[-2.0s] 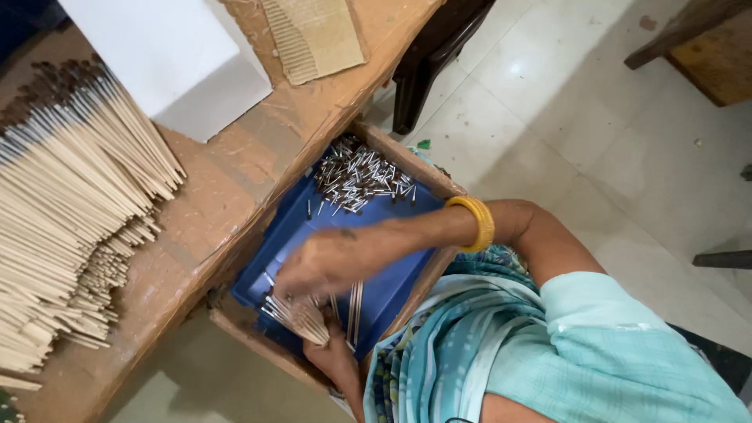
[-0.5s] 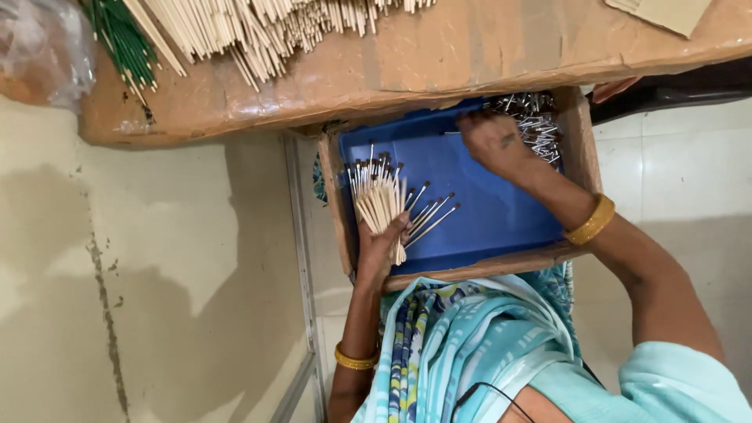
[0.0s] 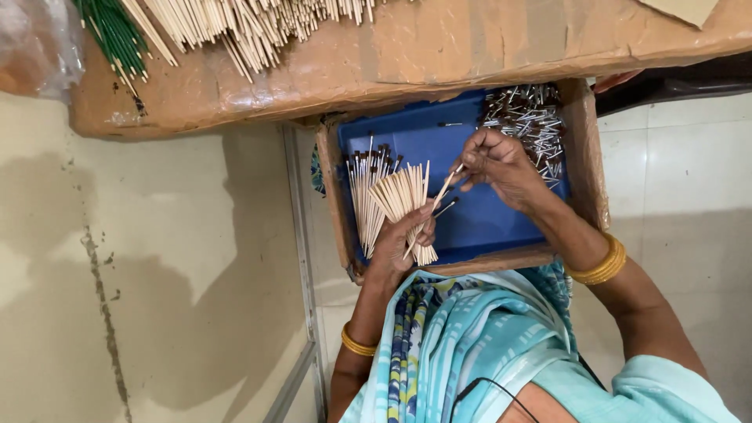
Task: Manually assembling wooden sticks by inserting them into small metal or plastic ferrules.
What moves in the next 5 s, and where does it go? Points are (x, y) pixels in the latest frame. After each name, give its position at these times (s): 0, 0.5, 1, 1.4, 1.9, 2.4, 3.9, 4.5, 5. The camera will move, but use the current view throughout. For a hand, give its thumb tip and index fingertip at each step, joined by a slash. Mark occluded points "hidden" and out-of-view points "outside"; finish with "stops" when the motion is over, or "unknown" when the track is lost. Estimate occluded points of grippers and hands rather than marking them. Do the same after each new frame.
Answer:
bundle of wooden sticks: (407, 206) (429, 223) (389, 208) (401, 207) (421, 230) (387, 220) (402, 210) (412, 204) (435, 215)
left hand: (424, 210)/(433, 204) (425, 231)/(424, 212) (409, 212)/(409, 210) (423, 209)/(428, 203) (425, 230)/(423, 216) (408, 221)/(410, 215) (422, 213)/(424, 207) (440, 206)/(441, 203) (428, 223)/(426, 206)
right hand: (468, 154)/(468, 157) (450, 175)/(452, 178) (444, 143)/(443, 138) (469, 152)/(465, 155) (456, 183)/(454, 191) (481, 135)/(486, 127) (479, 129)/(482, 123) (476, 149)/(473, 158) (468, 172)/(466, 179)

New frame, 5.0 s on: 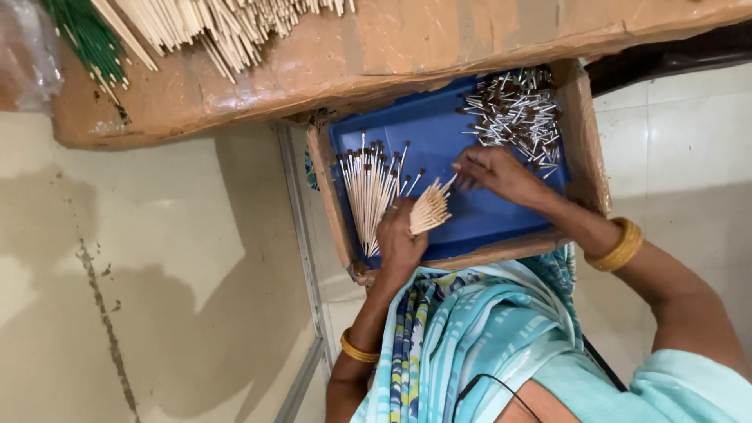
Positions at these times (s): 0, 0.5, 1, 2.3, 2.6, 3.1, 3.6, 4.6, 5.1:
bundle of wooden sticks: (428, 211) (390, 203) (405, 202) (438, 186) (401, 203) (364, 200) (396, 195) (403, 209) (386, 203)
left hand: (421, 220)/(418, 203) (417, 204)/(420, 195) (433, 208)/(436, 198) (428, 201)/(428, 185) (394, 221)/(393, 205) (382, 200)/(385, 200) (418, 199)/(423, 188) (411, 216)/(408, 200) (412, 204)/(412, 200)
right hand: (459, 166)/(458, 173) (456, 141)/(458, 141) (467, 156)/(468, 159) (473, 130)/(474, 119) (473, 109)/(472, 105) (395, 187)/(390, 181) (464, 145)/(460, 141) (448, 136)/(457, 128) (451, 120)/(456, 114)

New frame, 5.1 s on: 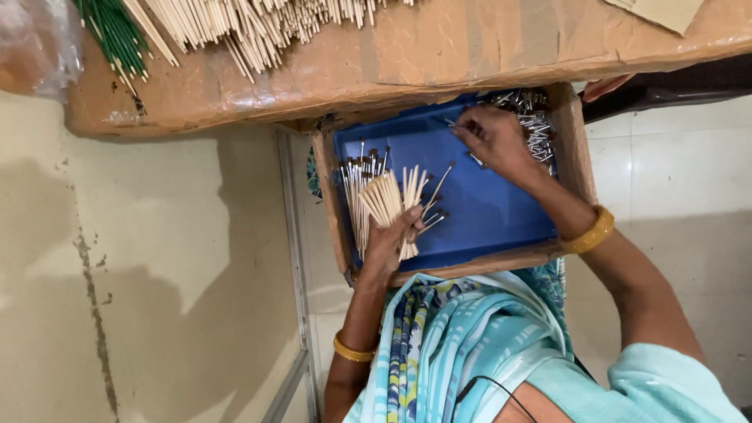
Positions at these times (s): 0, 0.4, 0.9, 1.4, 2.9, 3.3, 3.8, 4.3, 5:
bundle of wooden sticks: (390, 207) (406, 205) (413, 209) (437, 226) (421, 219) (385, 225) (395, 215) (423, 232) (393, 218)
left hand: (416, 209)/(415, 206) (432, 210)/(434, 204) (433, 216)/(440, 211) (433, 229)/(429, 212) (438, 219)/(433, 205) (401, 229)/(403, 227) (417, 217)/(422, 206) (417, 241)/(415, 222) (418, 218)/(422, 208)
right hand: (456, 132)/(462, 128) (462, 163)/(461, 166) (470, 170)/(471, 174) (450, 183)/(451, 188) (456, 172)/(459, 177) (452, 138)/(454, 137) (451, 162)/(452, 166) (448, 188)/(449, 194) (453, 163)/(453, 165)

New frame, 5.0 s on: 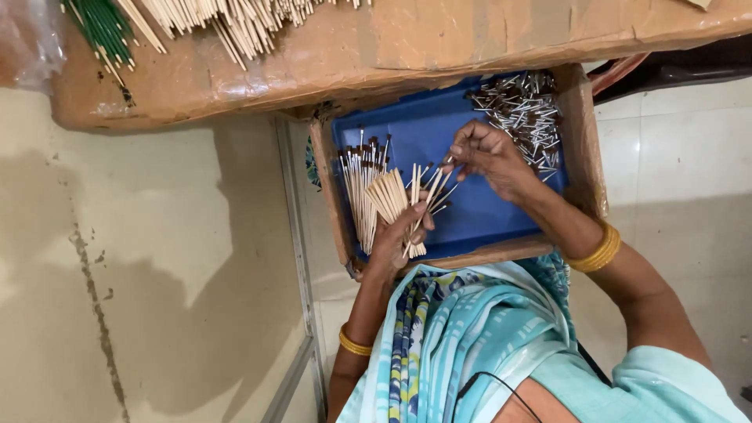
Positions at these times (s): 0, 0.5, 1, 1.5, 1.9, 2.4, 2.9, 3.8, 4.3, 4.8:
bundle of wooden sticks: (395, 204) (405, 204) (389, 210) (400, 198) (406, 198) (400, 207) (411, 194) (422, 193) (399, 200) (406, 194)
left hand: (421, 205)/(426, 194) (432, 210)/(433, 203) (406, 213)/(406, 215) (425, 200)/(430, 191) (437, 200)/(438, 193) (416, 213)/(414, 203) (432, 200)/(429, 195) (455, 199)/(455, 190) (417, 207)/(417, 201) (429, 197)/(433, 187)
right hand: (458, 147)/(458, 149) (455, 166)/(459, 169) (483, 155)/(483, 144) (468, 147)/(467, 143) (463, 162)/(464, 163) (487, 133)/(489, 119) (486, 116)/(491, 110) (480, 158)/(479, 163) (483, 121)/(477, 107) (468, 145)/(464, 147)

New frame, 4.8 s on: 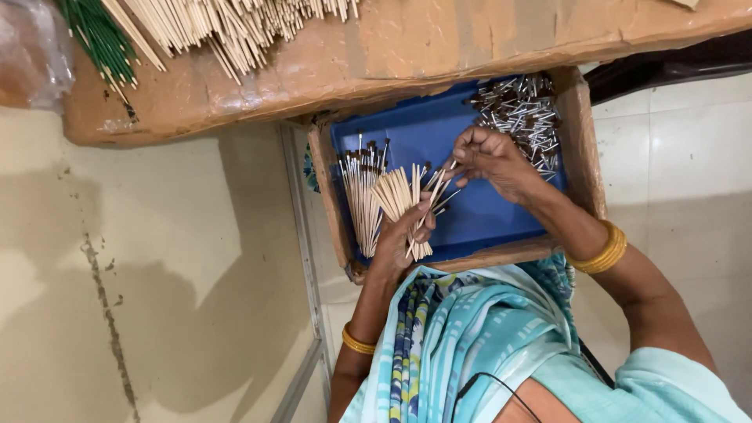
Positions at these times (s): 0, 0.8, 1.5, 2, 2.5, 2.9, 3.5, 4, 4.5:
bundle of wooden sticks: (401, 203) (450, 212) (398, 199) (402, 198) (411, 202) (409, 205) (388, 216) (398, 202) (398, 205)
wooden stick with ferrule: hidden hidden hidden (431, 191) (442, 200) (445, 202) hidden hidden hidden
left hand: (424, 205)/(428, 194) (440, 224)/(446, 203) (418, 201)/(420, 202) (427, 198)/(431, 189) (433, 207)/(443, 201) (436, 209)/(441, 202) (405, 220)/(408, 216) (424, 205)/(428, 195) (428, 209)/(432, 199)
right hand: (460, 151)/(457, 153) (495, 115)/(496, 117) (468, 118)/(464, 109) (469, 132)/(467, 128) (472, 152)/(471, 153) (469, 168)/(472, 168) (463, 145)/(455, 137) (460, 151)/(460, 154) (466, 155)/(467, 158)

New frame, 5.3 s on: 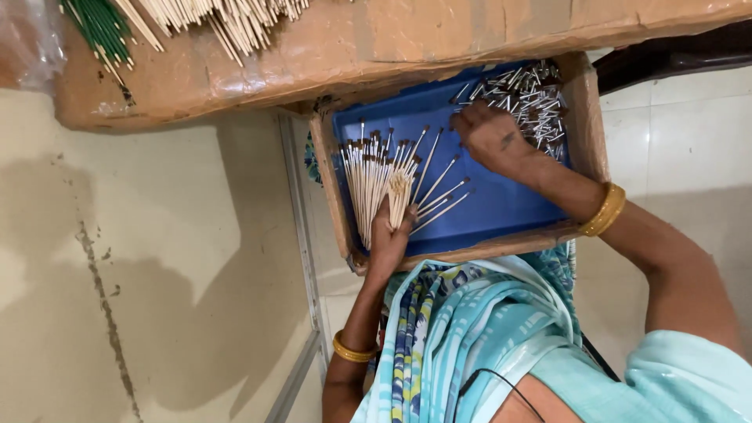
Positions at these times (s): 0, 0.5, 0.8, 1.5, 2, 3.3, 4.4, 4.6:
bundle of wooden sticks: (398, 200) (404, 196) (440, 215) (398, 196) (404, 199) (390, 197) (401, 204) (393, 199)
left hand: (414, 208)/(410, 194) (431, 198)/(439, 186) (435, 220)/(436, 193) (420, 201)/(424, 186) (433, 202)/(438, 194) (413, 199)/(415, 201) (415, 202)/(413, 193) (410, 200)/(409, 195)
right hand: (470, 139)/(459, 123) (470, 143)/(466, 146) (463, 164)/(467, 166) (460, 141)/(461, 133) (469, 148)/(470, 151) (459, 135)/(447, 120) (462, 127)/(459, 113) (467, 126)/(464, 114)

